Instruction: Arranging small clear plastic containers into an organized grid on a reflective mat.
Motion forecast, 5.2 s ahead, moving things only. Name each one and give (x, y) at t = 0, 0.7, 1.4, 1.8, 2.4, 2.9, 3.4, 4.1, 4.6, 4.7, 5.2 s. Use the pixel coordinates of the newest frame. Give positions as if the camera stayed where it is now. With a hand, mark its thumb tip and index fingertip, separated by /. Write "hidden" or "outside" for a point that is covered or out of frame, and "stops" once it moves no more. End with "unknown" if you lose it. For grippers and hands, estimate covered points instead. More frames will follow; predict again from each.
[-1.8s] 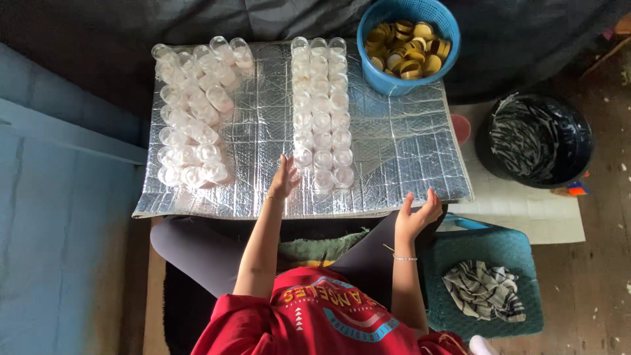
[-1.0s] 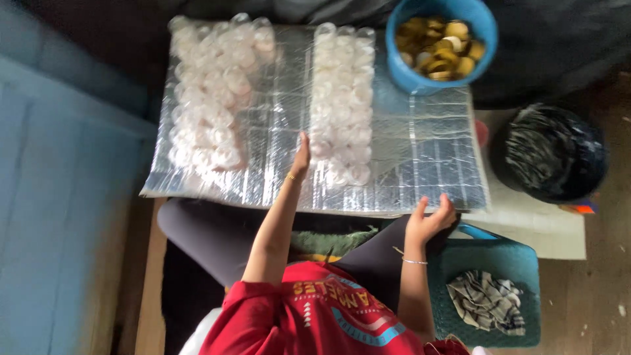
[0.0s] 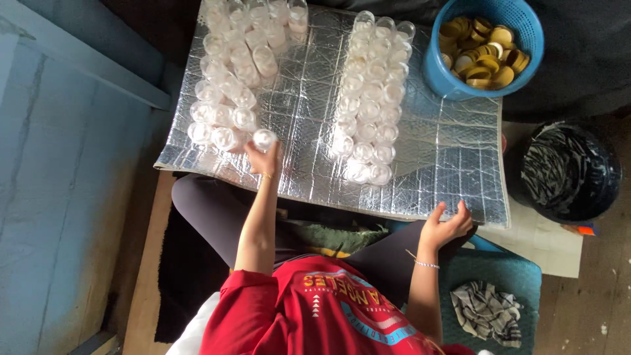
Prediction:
small clear plastic jar: (264, 140) (338, 167) stops
small clear plastic jar: (245, 119) (245, 119) (245, 119) (245, 119) (247, 113) (243, 116) (296, 77) (333, 24) (332, 11) stops
small clear plastic jar: (297, 18) (297, 18) (297, 18) (297, 18) (297, 18) (297, 18) (297, 18) (297, 18) (297, 18) (293, 14) (299, 40)
left hand: (279, 139)/(254, 140) (335, 186)/(324, 162) (311, 170)/(278, 150) (315, 171)/(271, 142) (316, 171)/(278, 140) (322, 174)/(278, 144) (313, 171)/(273, 145) stops
right hand: (444, 202)/(461, 202) (440, 203)/(459, 200) (441, 200)/(458, 197) (329, 138)/(330, 126) (254, 127)/(245, 97) (247, 131)/(240, 103) (303, 91)/(302, 71) (347, 36)/(345, 18) (309, 26)/outside (298, 27)/outside (306, 50)/(302, 32)

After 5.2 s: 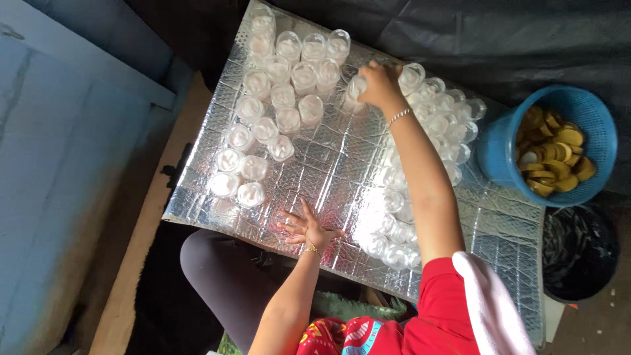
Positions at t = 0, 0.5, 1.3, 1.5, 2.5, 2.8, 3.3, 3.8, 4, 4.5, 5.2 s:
small clear plastic jar: (357, 89) (393, 103) (400, 99) stops
small clear plastic jar: (327, 74) (327, 74) (327, 74) (324, 78) (363, 135) (380, 130) (387, 117) (395, 121) stops
small clear plastic jar: (311, 108) (311, 108) (311, 108) (311, 108) (311, 108) (311, 108) (311, 108) (307, 109) (321, 122) (375, 143) (388, 143)
right hand: (361, 99)/(361, 79) (395, 116)/(400, 94) (359, 96)/(360, 69) (329, 85)/(322, 57) (370, 143)/(371, 122) (386, 137)/(391, 116) (382, 132)/(386, 104) (309, 122)/(300, 97) (323, 130)/(319, 112) (378, 153)/(384, 132) (296, 156)/(291, 133)

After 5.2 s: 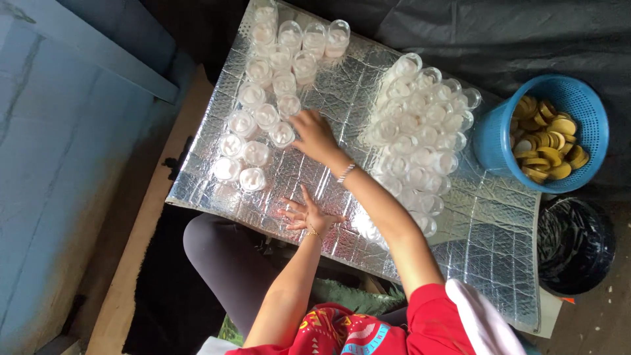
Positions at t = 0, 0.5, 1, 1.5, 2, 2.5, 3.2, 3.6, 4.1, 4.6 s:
small clear plastic jar: (282, 134) (294, 142) (356, 158) (377, 153) (382, 152) stops
small clear plastic jar: (289, 106) (289, 106) (289, 106) (289, 106) (289, 110) (304, 137) (360, 174) (365, 173) (378, 176) (378, 176)
small clear plastic jar: (255, 153) (255, 153) (255, 153) (255, 153) (255, 153) (255, 153) (255, 153) (255, 153) (264, 154) (274, 166)
right hand: (296, 144)/(291, 120) (296, 154)/(303, 136) (356, 168)/(368, 154) (372, 158)/(388, 151) (296, 124)/(287, 104) (309, 141)/(301, 125) (366, 185)/(366, 166) (356, 184)/(357, 154) (264, 158)/(252, 148) (288, 171)/(269, 155)

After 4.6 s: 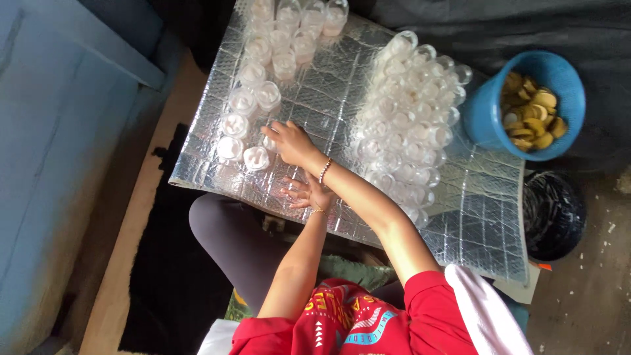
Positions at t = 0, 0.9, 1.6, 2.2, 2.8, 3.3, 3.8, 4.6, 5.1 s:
small clear plastic jar: (270, 141) (301, 156) (346, 163) (367, 167) stops
small clear plastic jar: (256, 158) (256, 158) (256, 158) (256, 158) (258, 144) (309, 158) (351, 183) (361, 190) (361, 190)
small clear plastic jar: (230, 149) (230, 149) (230, 149) (230, 149) (230, 149) (230, 149) (230, 149) (234, 142) (302, 132)
left hand: (339, 198)/(303, 170) (331, 202)/(306, 174) (327, 151)/(329, 146) (336, 157)/(321, 151) (276, 140)/(242, 143) (315, 160)/(294, 149) (347, 175)/(336, 170) (250, 144)/(210, 133) (313, 135)/(275, 118)
right hand: (283, 146)/(264, 130) (299, 164)/(294, 145) (490, 275)/(515, 285) (491, 276)/(517, 289) (490, 274)/(516, 286) (486, 270)/(512, 282) stops

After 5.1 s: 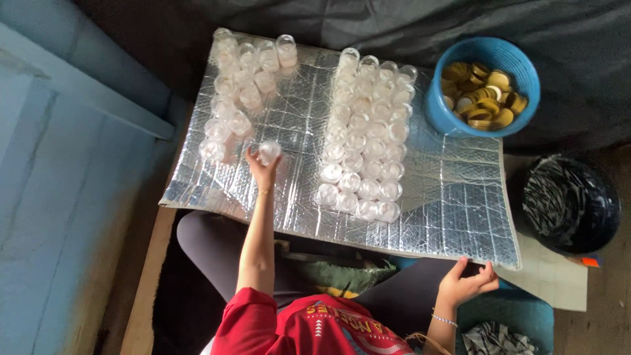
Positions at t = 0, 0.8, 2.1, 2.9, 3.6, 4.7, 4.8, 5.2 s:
small clear plastic jar: (268, 152) (316, 127) stops
small clear plastic jar: (212, 150) (212, 150) (214, 152) (313, 150) stops
small clear plastic jar: (218, 130) (218, 130) (218, 130) (218, 130) (218, 134) (271, 134) (282, 130) (297, 127)
left hand: (282, 154)/(248, 145) (305, 140)/(303, 113) (231, 157)/(201, 153) (314, 162)/(304, 143) (229, 145)/(199, 131) (282, 141)/(265, 127) (294, 138)/(279, 123) (302, 140)/(287, 119)

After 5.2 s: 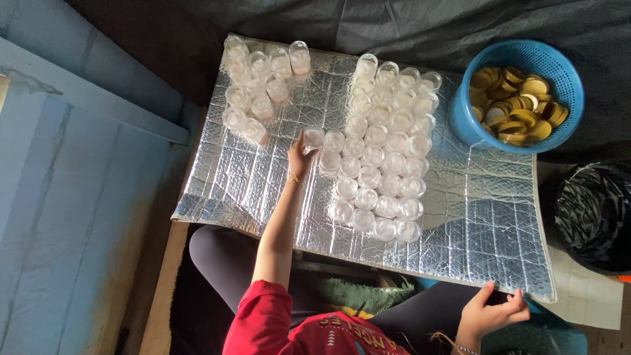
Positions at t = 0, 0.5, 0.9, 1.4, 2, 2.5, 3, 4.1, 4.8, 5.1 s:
small clear plastic jar: (253, 131) (256, 134) (259, 132) (294, 157) (310, 160) stops
small clear plastic jar: (235, 119) (235, 119) (235, 119) (235, 119) (235, 119) (235, 119) (237, 125) (311, 103) (335, 121) (336, 122)
left hand: (318, 150)/(302, 128) (272, 143)/(241, 138) (274, 135)/(247, 129) (307, 163)/(284, 153) (295, 161)/(282, 145) (296, 117)/(313, 116) (211, 113)/(207, 117) (300, 89)/(297, 88) (339, 98)/(336, 105) (337, 105)/(326, 94)

